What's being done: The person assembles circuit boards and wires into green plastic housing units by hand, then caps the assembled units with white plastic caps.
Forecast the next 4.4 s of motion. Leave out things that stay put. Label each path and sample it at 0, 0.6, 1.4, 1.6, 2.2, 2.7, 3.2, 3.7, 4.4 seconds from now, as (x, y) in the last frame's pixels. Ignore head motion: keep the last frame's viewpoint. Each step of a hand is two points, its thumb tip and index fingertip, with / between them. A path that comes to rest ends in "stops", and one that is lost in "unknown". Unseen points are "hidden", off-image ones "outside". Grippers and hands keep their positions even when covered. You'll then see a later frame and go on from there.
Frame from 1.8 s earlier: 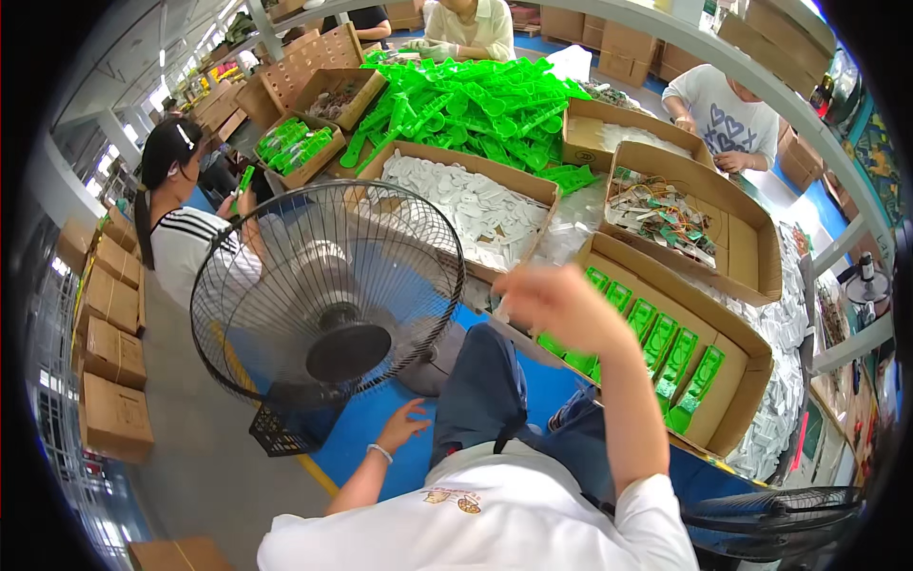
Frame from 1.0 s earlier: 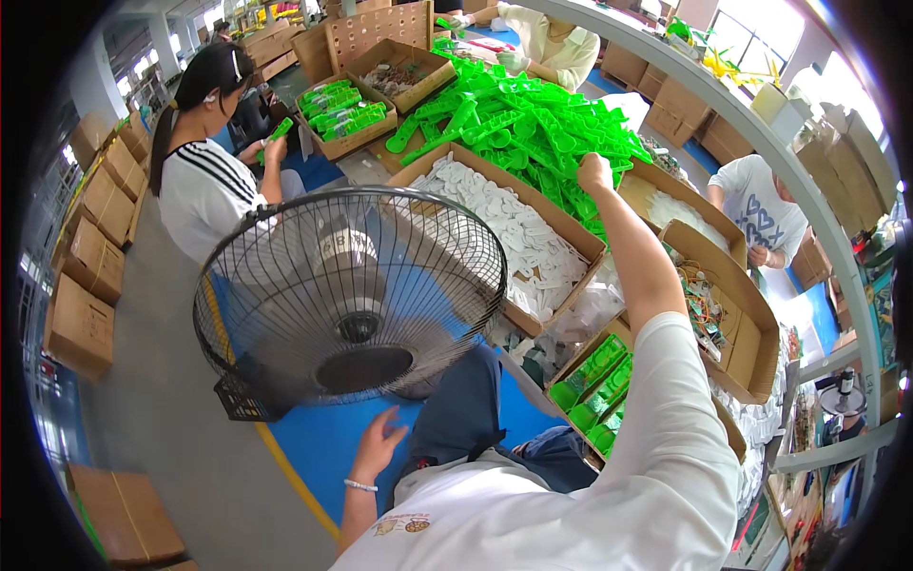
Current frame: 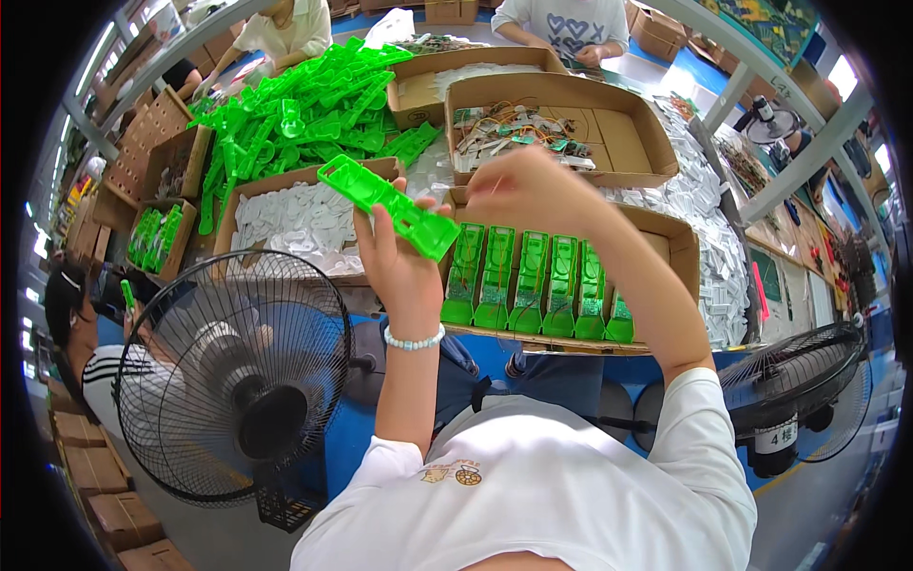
green plastic housing: (389, 207) (406, 291) (442, 293) (453, 257) (460, 260) (468, 217) (509, 169) (486, 188) (505, 194)
circuit board with wires: hidden (591, 121) (634, 32) (614, 66) (619, 81) (604, 120) (562, 219) (548, 233) (531, 247)
left hand: (374, 209)/(372, 182) (383, 297)/(400, 268) (441, 305)/(441, 272) (469, 281)/(458, 238) (483, 284)/(464, 242) (500, 249)/(479, 209) (552, 219)/(527, 177) (534, 228)/(507, 194) (474, 190)/(512, 192)
right hand: (479, 198)/(479, 191) (592, 120)/(593, 115) (648, 39)/(646, 30) (625, 68)/(619, 55) (623, 90)/(621, 83) (615, 127)/(613, 117) (584, 213)/(575, 206) (569, 234)/(559, 225) (557, 242)/(551, 234)

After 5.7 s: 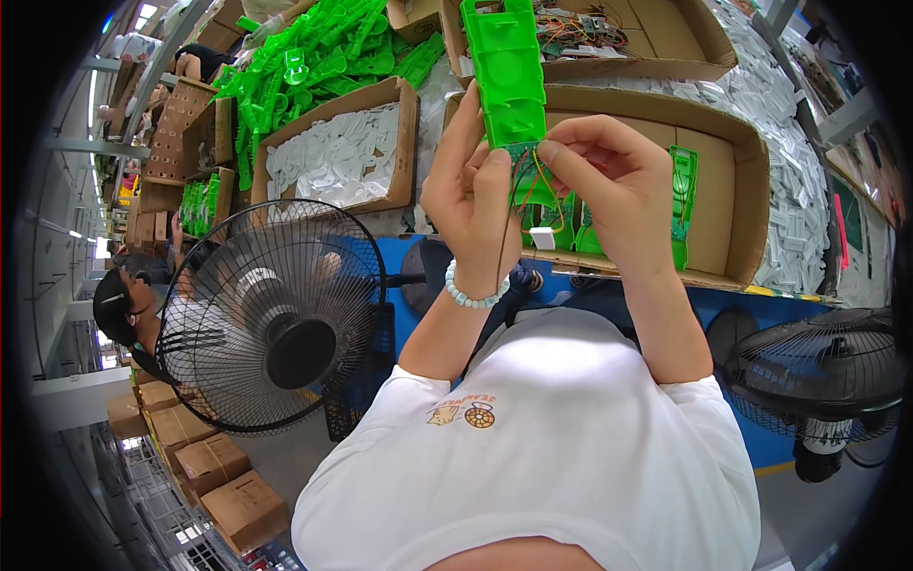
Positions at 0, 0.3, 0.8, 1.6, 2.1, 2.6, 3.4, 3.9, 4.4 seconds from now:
green plastic housing: (512, 97) (516, 103) (523, 109) (516, 118) (513, 117) (526, 107) (506, 107) (502, 117) (500, 126)
circuit board with wires: (521, 158) (522, 163) (525, 169) (518, 178) (512, 181) (523, 174) (513, 169) (500, 183) (498, 195)
left hand: (493, 149)/(477, 87) (500, 163)/(479, 91) (497, 170)/(485, 95) (483, 165)/(483, 99) (472, 166)/(484, 101) (495, 166)/(474, 87) (465, 156)/(461, 83) (511, 178)/(460, 93) (511, 187)/(461, 104)
right hand: (545, 154)/(546, 140) (548, 161)/(550, 141) (551, 167)/(555, 151) (547, 166)/(556, 137) (543, 176)/(532, 128) (538, 171)/(526, 104) (550, 164)/(533, 106) (544, 175)/(528, 117) (539, 183)/(522, 130)

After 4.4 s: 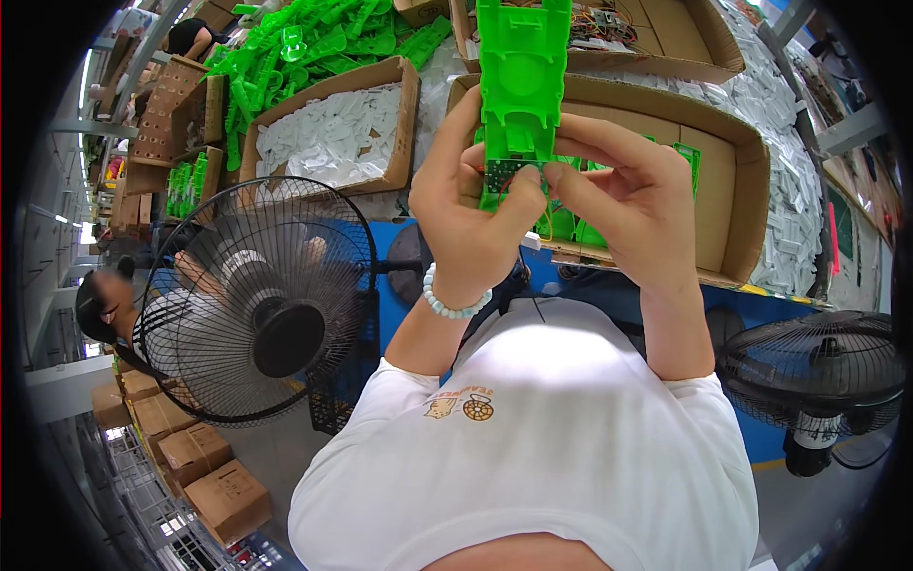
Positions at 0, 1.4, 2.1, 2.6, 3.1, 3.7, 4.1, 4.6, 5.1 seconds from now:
green plastic housing: (519, 106) (430, 72) (522, 126) (519, 137) (535, 150) (526, 161) (436, 211) (406, 298) (361, 230)
circuit board with wires: (514, 176) (449, 122) (506, 191) (510, 207) (525, 218) (516, 237) (443, 263) (413, 333) (380, 260)
left hand: (526, 169)/(480, 80) (404, 87)/(412, 43) (488, 144)/(498, 89) (476, 150)/(512, 101) (489, 162)/(525, 118) (501, 211)/(485, 156) (403, 237)/(437, 194) (386, 310)/(412, 285) (332, 239)/(356, 194)
right hand: (557, 166)/(542, 111) (568, 158)/(560, 112) (568, 56)/(562, 24) (564, 62)/(549, 19) (545, 88)/(533, 62) (518, 161)/(514, 102) (468, 186)/(435, 146) (386, 113)/(379, 114) (331, 80)/(325, 73)

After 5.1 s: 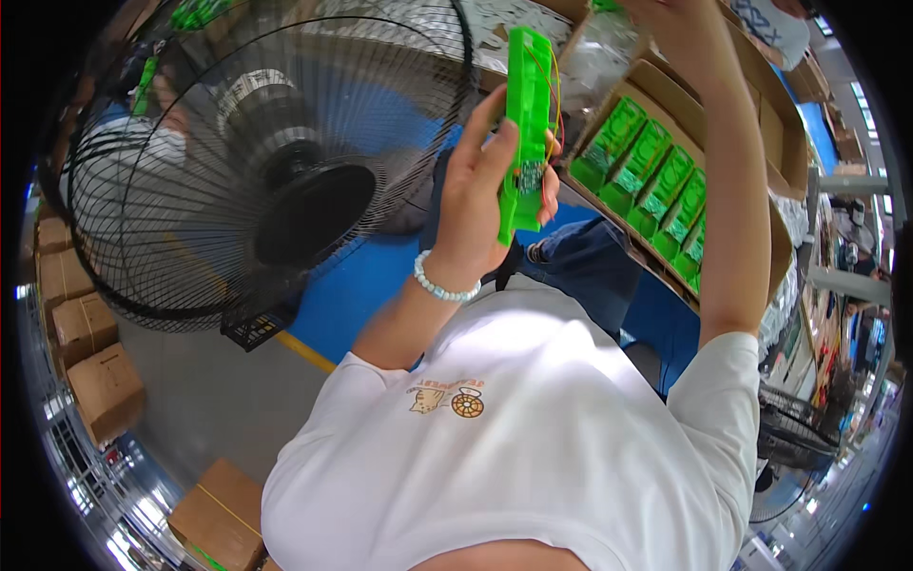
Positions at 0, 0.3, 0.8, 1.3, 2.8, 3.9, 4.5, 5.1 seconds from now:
green plastic housing: (526, 131) (590, 128) (692, 178) (716, 193) (708, 160) (719, 141) (741, 163) (725, 168)
circuit board with wires: (529, 177) (594, 172) (680, 217) (706, 222) hidden (729, 208) (744, 236) (712, 197)
white oval plastic cap: hidden (659, 193) (696, 234) (730, 236) (708, 204) (711, 205) (729, 231) (703, 175)
left hand: (500, 120)/(528, 91) (574, 112)/(584, 74) (692, 152)/(686, 108) (720, 174)/(723, 139) (693, 162)/(705, 127) (734, 197)/(739, 127) (745, 239)/(762, 163) (706, 138)/(738, 159)
right hand: outside (685, 186)/(676, 155) (710, 231)/(711, 216) (741, 238)/(742, 220) (716, 201)/(714, 197) (698, 233)/(746, 203) (707, 246)/(755, 225) (729, 243)/(756, 223)

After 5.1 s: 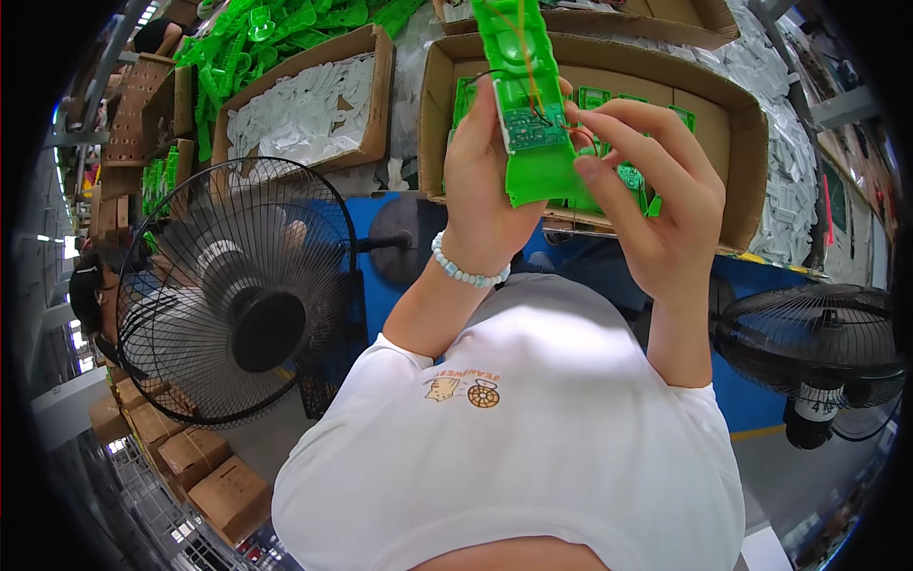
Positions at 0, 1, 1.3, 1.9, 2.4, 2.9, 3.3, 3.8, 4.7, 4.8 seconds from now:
green plastic housing: (526, 86) (533, 92) (524, 79) (544, 111) (550, 131) (541, 87) (543, 104) (586, 138) (700, 173) (698, 177)
circuit board with wires: (535, 128) hidden hidden (532, 152) (538, 175) (584, 143) hidden hidden (701, 201) (699, 203)
white oval plastic cap: (502, 117) (563, 125) (558, 128) (507, 139) (506, 163) (548, 130) (571, 138) (611, 179) hidden hidden
left hand: (470, 80)/(537, 61) (544, 115)/(525, 45) (535, 101)/(560, 62) (473, 121)/(519, 49) (464, 135)/(523, 56) (528, 127)/(535, 26) (574, 157)/(544, 54) (603, 198)/(601, 119) (482, 199)/(491, 175) (481, 199)/(490, 177)
right hand: (578, 169)/(588, 120) (564, 183)/(575, 125) (554, 174)/(567, 127) (542, 199)/(558, 139) (544, 232)/(572, 170) (588, 165)/(590, 107) (660, 226)/(677, 174) (617, 218)/(606, 169) (697, 209)/(717, 198) (699, 214)/(716, 200)

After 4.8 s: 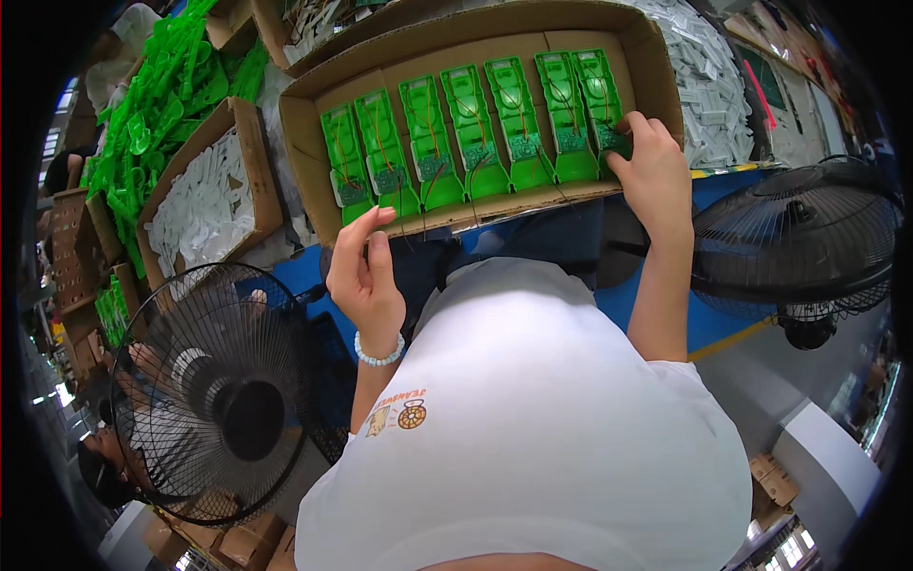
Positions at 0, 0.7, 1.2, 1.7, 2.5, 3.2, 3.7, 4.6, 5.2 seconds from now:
left hand: (375, 231)/(376, 206) (390, 208)/(394, 190) (400, 206)/(404, 188) (403, 211)/(406, 189) (402, 207)/(406, 189) (453, 198)/(480, 181) (479, 184)/(469, 176) (393, 223)/(407, 205) (404, 210)/(402, 196)
right hand: (616, 149)/(631, 128) (579, 146)/(585, 129) (578, 139)/(587, 128) (580, 137)/(589, 130) (582, 169)/(573, 154) (560, 181)/(545, 169) (549, 169)/(554, 164) (453, 204)/(448, 201) (459, 192)/(449, 184)

